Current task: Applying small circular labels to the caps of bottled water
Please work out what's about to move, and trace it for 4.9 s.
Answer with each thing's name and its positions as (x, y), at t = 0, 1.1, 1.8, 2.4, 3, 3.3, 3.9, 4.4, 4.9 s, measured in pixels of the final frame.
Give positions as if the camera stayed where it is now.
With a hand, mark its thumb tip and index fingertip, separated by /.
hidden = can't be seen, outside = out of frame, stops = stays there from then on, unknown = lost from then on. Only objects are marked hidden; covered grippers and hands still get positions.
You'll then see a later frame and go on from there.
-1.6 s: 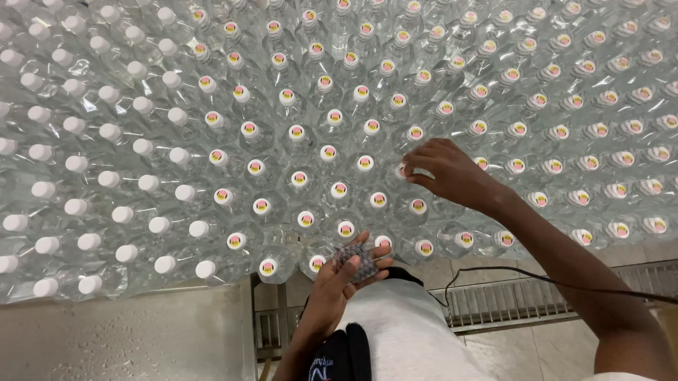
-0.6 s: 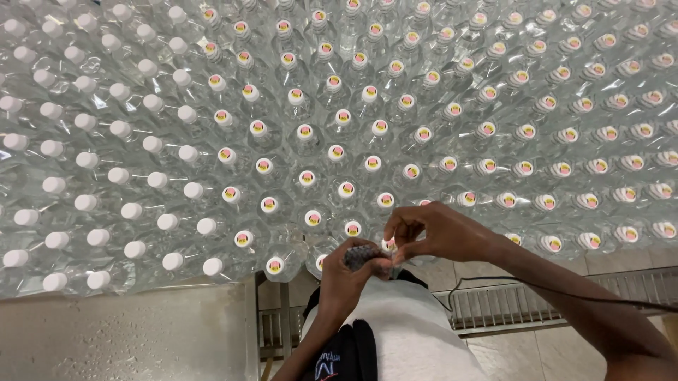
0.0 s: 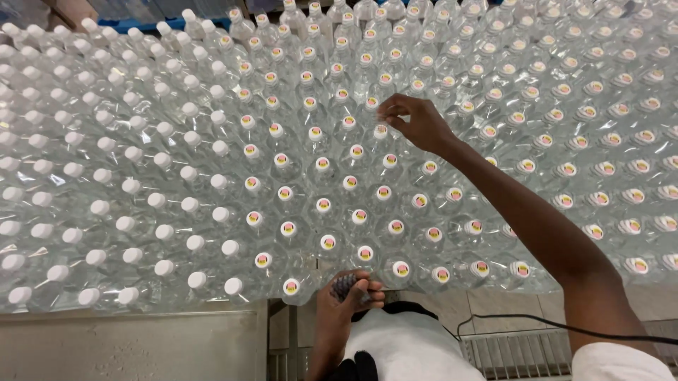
stack of clear printed cap seals: (347, 287) (330, 294) (325, 308) (334, 311) (350, 303) (326, 306) (315, 314) (311, 314) (296, 318)
clear plastic cap seal: (381, 119) (370, 135) (370, 135) (370, 135) hidden hidden hidden hidden hidden
clear plastic cap seal: hidden hidden hidden hidden hidden (373, 234) (371, 173) (371, 169) (374, 162)
left hand: (364, 280)/(368, 277) (340, 287)/(348, 282) (331, 303)/(340, 285) (335, 304)/(349, 285) (373, 310)/(367, 286) (336, 301)/(349, 283) (325, 314)/(334, 294) (322, 313)/(332, 294) (296, 321)/(310, 296)
right hand: (383, 120)/(380, 114) (372, 146)/(372, 137) (375, 149)/(362, 134) (400, 171)/(393, 171) (362, 307)/(356, 292) (369, 241)/(363, 229) (371, 179)/(370, 174) (372, 176)/(366, 170) (376, 176)/(367, 162)

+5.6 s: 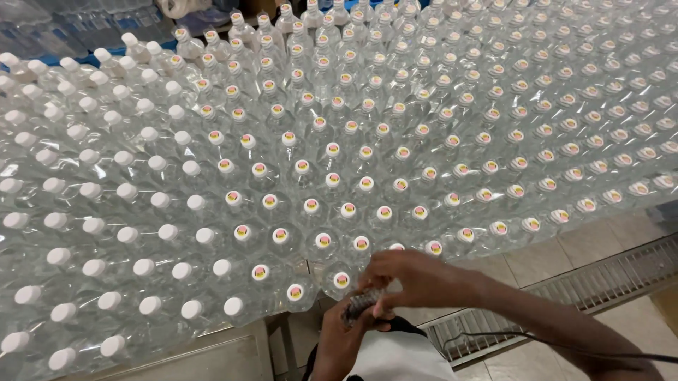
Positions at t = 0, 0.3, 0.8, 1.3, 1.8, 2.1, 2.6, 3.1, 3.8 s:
stack of clear printed cap seals: (362, 304) (396, 308) (378, 352) (380, 342) (368, 333) (372, 330) (389, 332) (362, 355) (347, 364)
clear plastic cap seal: hidden (421, 280) (402, 263) (404, 269) (402, 266) (401, 267) hidden hidden hidden
left hand: (377, 303)/(382, 297) (412, 305)/(409, 283) (395, 341)/(388, 325) (392, 339)/(384, 315) (371, 333)/(373, 308) (376, 333)/(378, 305) (409, 329)/(413, 324) (365, 351)/(373, 321) (352, 367)/(356, 334)
right hand: (374, 314)/(361, 292) (428, 282)/(420, 269) (403, 261)/(392, 261) (411, 277)/(391, 270) (411, 274)/(395, 270) (411, 277)/(391, 267) (406, 322)/(391, 304) (393, 233)/(375, 230) (390, 257)/(375, 249)

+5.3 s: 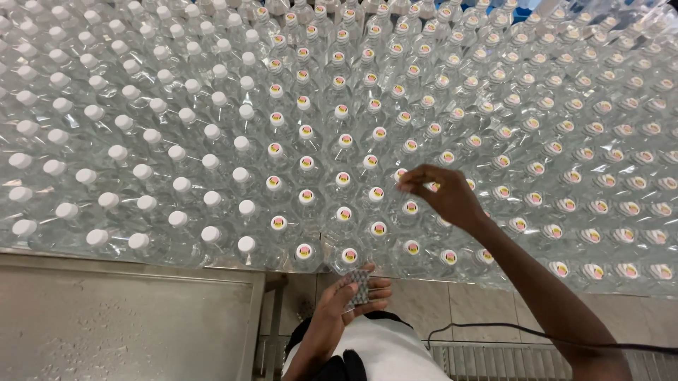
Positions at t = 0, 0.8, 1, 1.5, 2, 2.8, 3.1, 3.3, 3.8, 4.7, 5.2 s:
stack of clear printed cap seals: (357, 287) (339, 289) (342, 289) (344, 276) (323, 290) (315, 284) (307, 281) (303, 279) (304, 275) (318, 272) (304, 283)
clear plastic cap seal: hidden hidden hidden hidden hidden hidden hidden hidden hidden (329, 256) (357, 216)
left hand: (356, 282)/(372, 268) (344, 285)/(349, 282) (349, 285)/(353, 281) (362, 276)/(359, 278) (337, 283)/(345, 288) (328, 280)/(337, 277) (319, 278)/(328, 275) (316, 276)/(325, 272) (318, 270)/(327, 274) (341, 267)/(332, 277) (321, 273)/(324, 280)
right hand: (403, 189)/(402, 183) (401, 183)/(401, 172) (403, 181)/(387, 165) (364, 278)/(354, 253) (371, 217)/(363, 211) (383, 211)/(366, 210) (376, 219)/(355, 213) (373, 226)/(358, 219) (373, 228)/(363, 214) (331, 268)/(323, 246) (362, 219)/(354, 207)

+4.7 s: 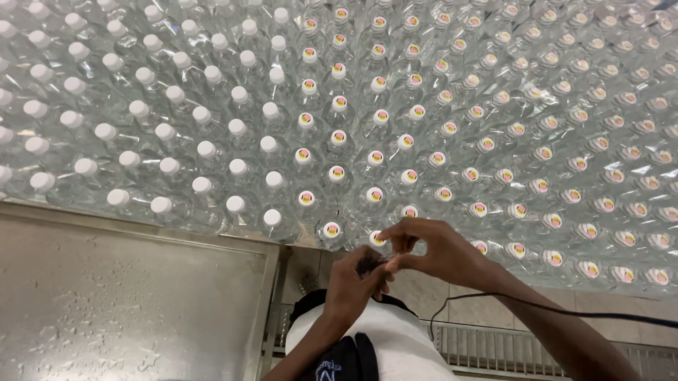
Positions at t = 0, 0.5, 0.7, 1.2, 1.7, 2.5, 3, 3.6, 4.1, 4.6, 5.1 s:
stack of clear printed cap seals: (370, 265) (354, 274) (345, 285) (331, 292) (325, 291) (317, 287) (304, 272) (285, 227) (330, 157) (358, 154) (351, 149)
clear plastic cap seal: (386, 251) (413, 212) (413, 189) (422, 181) (417, 186) (394, 184) (382, 179) hidden hidden hidden hidden
left hand: (395, 263)/(383, 271) (372, 266)/(373, 273) (364, 276)/(365, 284) (352, 283)/(353, 293) (346, 283)/(348, 294) (338, 279)/(340, 288) (323, 263)/(326, 274) (291, 220)/(314, 206) (336, 152)/(356, 136) (355, 140)/(369, 127) (347, 134)/(362, 124)
right hand: (388, 264)/(380, 240) (419, 215)/(410, 201) (427, 188)/(411, 186) (415, 198)/(419, 174) (418, 190)/(416, 190) (394, 182)/(397, 183) (382, 188)/(376, 173) (333, 177)/(330, 162) (350, 150)/(361, 142) (424, 57)/(419, 54) (417, 51)/(408, 55)

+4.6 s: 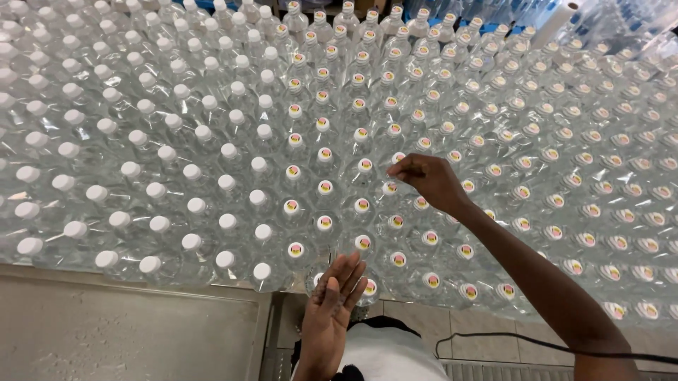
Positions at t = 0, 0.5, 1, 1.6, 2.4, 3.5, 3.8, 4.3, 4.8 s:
stack of clear printed cap seals: (335, 294) (328, 285) (328, 280) (314, 287) (311, 286) (324, 280) (373, 292) hidden hidden
clear plastic cap seal: hidden hidden hidden hidden hidden hidden (365, 271) (427, 165) (412, 131)
left hand: (331, 281)/(346, 258) (322, 271)/(338, 253) (323, 267)/(342, 252) (310, 268)/(330, 254) (304, 266)/(324, 254) (309, 268)/(327, 234) (374, 268)/(405, 249) (391, 271)/(401, 257) (365, 271)/(377, 263)
right hand: (397, 176)/(392, 174) (390, 163)/(383, 165) (394, 162)/(391, 168) (379, 165)/(381, 169) (385, 184)/(378, 176) (369, 226)/(371, 213) (375, 277)/(362, 271) (428, 170)/(427, 159) (420, 127)/(418, 133)

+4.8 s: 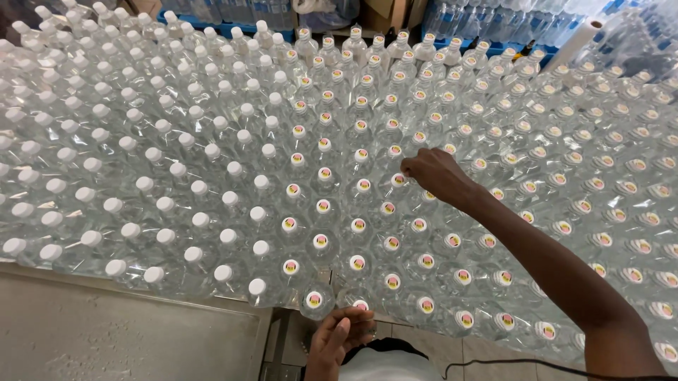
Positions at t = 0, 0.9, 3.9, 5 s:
clear plastic cap seal: (405, 175) (390, 164) hidden hidden
left hand: (344, 321)/(360, 311) (333, 296)/(350, 293) outside outside
right hand: (413, 171)/(410, 177) (388, 160)/(389, 162) outside outside

